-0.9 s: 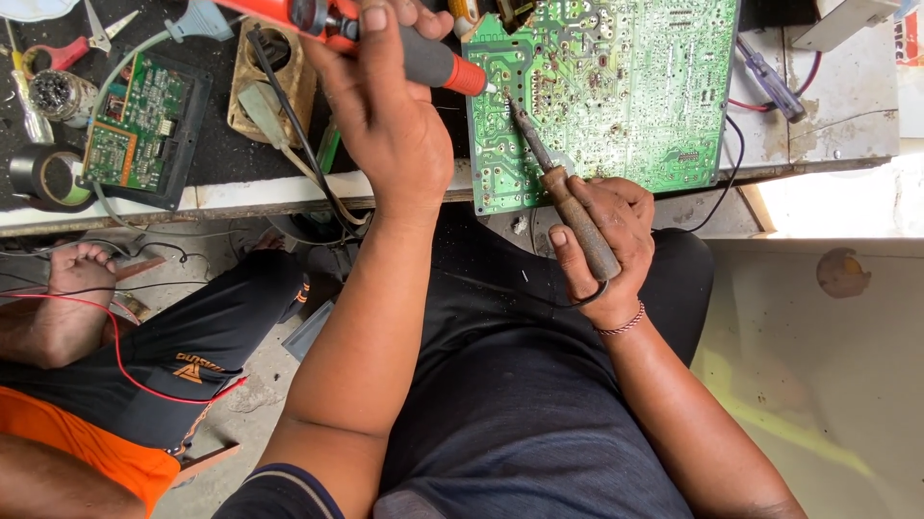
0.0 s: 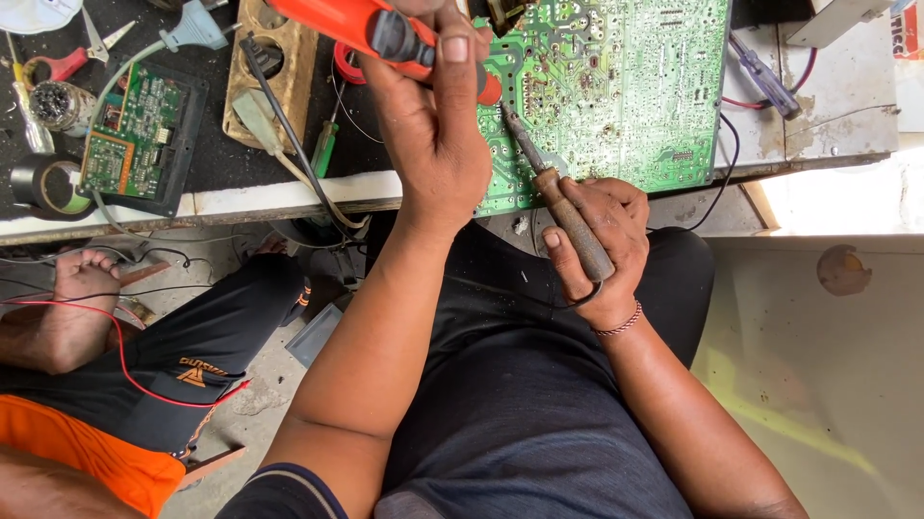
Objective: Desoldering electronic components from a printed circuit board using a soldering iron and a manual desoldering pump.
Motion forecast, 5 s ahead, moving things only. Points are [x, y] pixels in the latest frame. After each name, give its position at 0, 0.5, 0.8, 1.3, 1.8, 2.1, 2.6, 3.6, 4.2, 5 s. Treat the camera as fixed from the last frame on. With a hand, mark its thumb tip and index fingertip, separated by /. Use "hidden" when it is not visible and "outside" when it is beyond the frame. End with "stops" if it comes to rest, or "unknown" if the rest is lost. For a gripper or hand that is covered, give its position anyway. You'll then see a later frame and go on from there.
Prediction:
red and gray desoldering pump: [397, 39] [436, 38] [314, 52] [279, 70] [273, 81] [279, 86] [263, 78] [255, 78] [399, 89] [410, 95]
left hand: [455, 48]/[448, 24] [470, 41]/[479, 34] [347, 42]/[354, 40] [237, 38]/[313, 57] [139, 51]/[317, 107] [173, 30]/[310, 105] [224, 47]/[281, 58] [203, 53]/[269, 64] [447, 85]/[431, 83] [462, 101]/[450, 85]

